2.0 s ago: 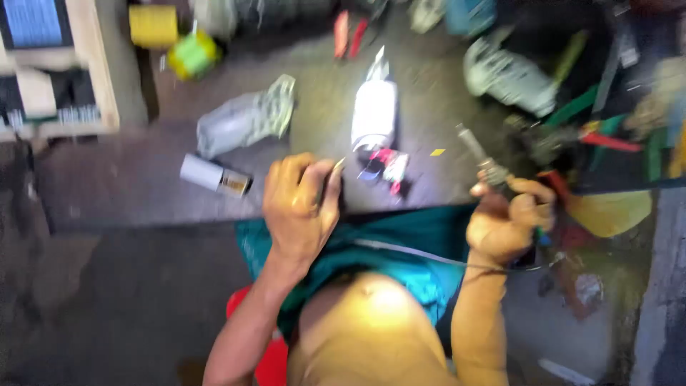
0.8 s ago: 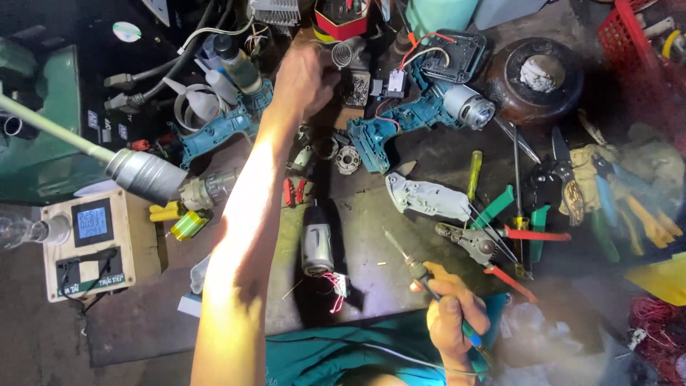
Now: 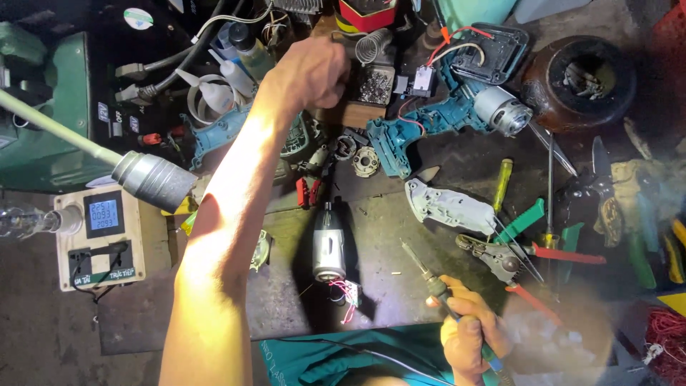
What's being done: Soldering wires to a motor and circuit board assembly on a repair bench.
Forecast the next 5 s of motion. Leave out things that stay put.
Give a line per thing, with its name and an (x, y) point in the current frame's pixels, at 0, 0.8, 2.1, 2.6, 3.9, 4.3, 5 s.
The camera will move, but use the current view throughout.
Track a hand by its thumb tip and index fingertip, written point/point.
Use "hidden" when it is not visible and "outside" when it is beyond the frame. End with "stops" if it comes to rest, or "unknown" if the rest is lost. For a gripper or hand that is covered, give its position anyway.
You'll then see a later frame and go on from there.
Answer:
soldering iron with blue and green handle: (446, 298) (445, 298) (442, 300) (442, 297) (443, 303) (465, 316) (445, 307)
metal tweezers: (518, 250) (518, 250) (518, 250) (518, 250) (518, 250) (518, 250) (544, 235)
left hand: (331, 85)/(324, 86) (336, 85)/(330, 74) (322, 79)/(334, 70) (324, 89)/(348, 82) (335, 86)/(333, 84) (357, 82)/(354, 86) (492, 231)/(522, 222)
right hand: (474, 313)/(454, 305) (474, 317)/(456, 305) (469, 318)/(452, 307) (471, 318)/(453, 307) (471, 318)/(450, 311) (476, 325)/(451, 311) (457, 307)/(438, 299)

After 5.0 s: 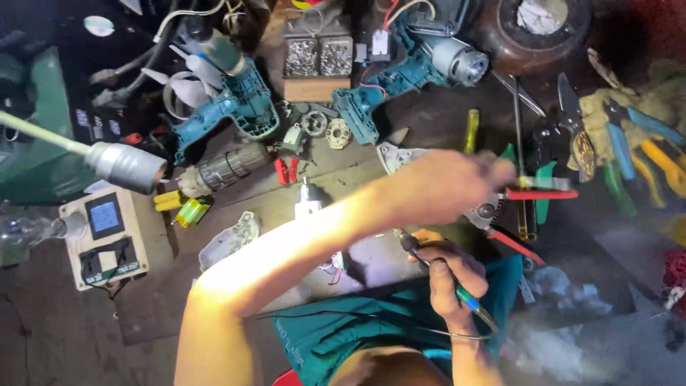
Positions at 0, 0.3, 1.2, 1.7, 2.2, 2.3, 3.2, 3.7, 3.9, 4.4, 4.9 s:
soldering iron with blue and green handle: (427, 261) (428, 258) (427, 256) (425, 256) (453, 246) (433, 267) (365, 318) (347, 331) (349, 329) (355, 334) (357, 319)
metal tweezers: (525, 182) (307, 47) (269, 33) (270, 37) (284, 190) (320, 264) (245, 328) (312, 341) (313, 345) (306, 274) (310, 270)
tiny electronic component with wire leads: hidden hidden hidden hidden hidden hidden (331, 326) (315, 342) (319, 340) (303, 275) (310, 269)
left hand: (467, 183)/(494, 169) (324, 72)/(327, 76) (286, 40)/(292, 32) (290, 45)/(289, 42) (281, 211)/(287, 182) (308, 272)/(317, 262) (233, 335)/(242, 322) (308, 347)/(304, 343) (312, 341)/(308, 338) (295, 280)/(296, 280) (301, 274)/(303, 275)
right hand: (437, 258)/(421, 254) (442, 264)/(426, 257) (447, 262)/(431, 256) (447, 264)/(430, 257) (448, 260)/(423, 237) (414, 294)/(430, 286) (340, 331)/(368, 344) (324, 345)/(342, 361) (329, 345)/(341, 356) (352, 348)/(357, 334) (354, 321)/(354, 312)

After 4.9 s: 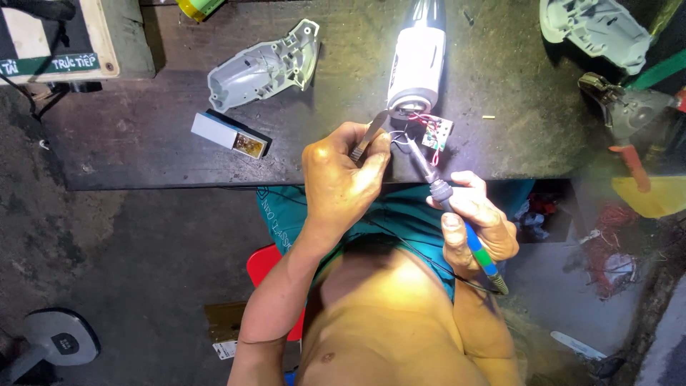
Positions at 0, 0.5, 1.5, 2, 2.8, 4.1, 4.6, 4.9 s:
metal tweezers: (368, 137) (366, 138) (366, 135) (367, 135) (367, 135) (315, 143) (331, 128) (329, 130)
left hand: (378, 138)/(379, 140) (378, 140)/(379, 138) (382, 138)/(382, 136) (384, 137)/(387, 138) (385, 139)/(388, 136) (327, 148)/(311, 131) (344, 131)/(328, 117) (340, 133)/(326, 118)

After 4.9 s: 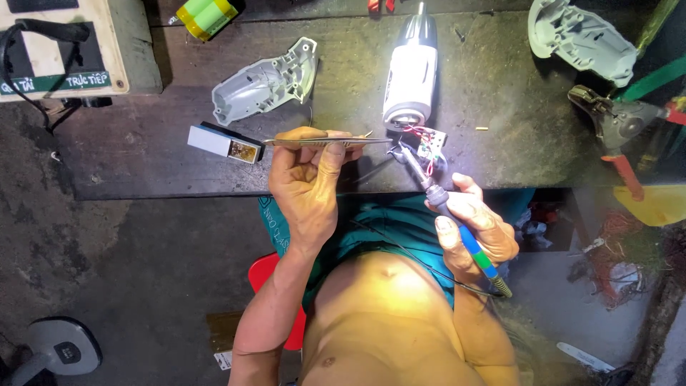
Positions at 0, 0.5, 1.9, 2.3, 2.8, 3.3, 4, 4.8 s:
soldering iron with blue and green handle: (450, 212) (449, 214) (454, 223) (457, 223) (460, 223) (460, 224) (460, 218) (458, 217)
metal tweezers: (327, 142) (324, 141) (320, 129) (324, 117) stops
thin wooden toothpick: (366, 135) (366, 135) hidden (366, 138) (362, 138) (358, 131) (394, 151) (401, 144)
left hand: (337, 145)/(323, 130) (330, 146)/(315, 133) (358, 146)/(349, 153) (354, 141)/(346, 151) (351, 147)/(344, 150) (351, 142)/(338, 148) (383, 160)/(388, 155) (392, 153)/(395, 152)
right hand: (438, 224)/(443, 205) (437, 222)/(443, 207) (448, 231)/(453, 219) (449, 229)/(453, 218) (453, 232)/(456, 219) (455, 232)/(457, 218) (457, 227)/(460, 211) (448, 219)/(454, 204)

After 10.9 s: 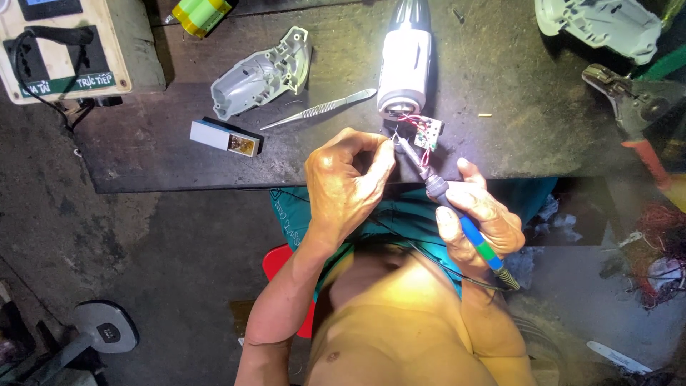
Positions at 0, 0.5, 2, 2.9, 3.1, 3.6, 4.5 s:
soldering iron with blue and green handle: (452, 207) (452, 207) (469, 209) (464, 188) stops
right hand: (439, 210)/(446, 198) (439, 209)/(447, 198) (478, 213)/(472, 199) (474, 185)/(467, 179) stops

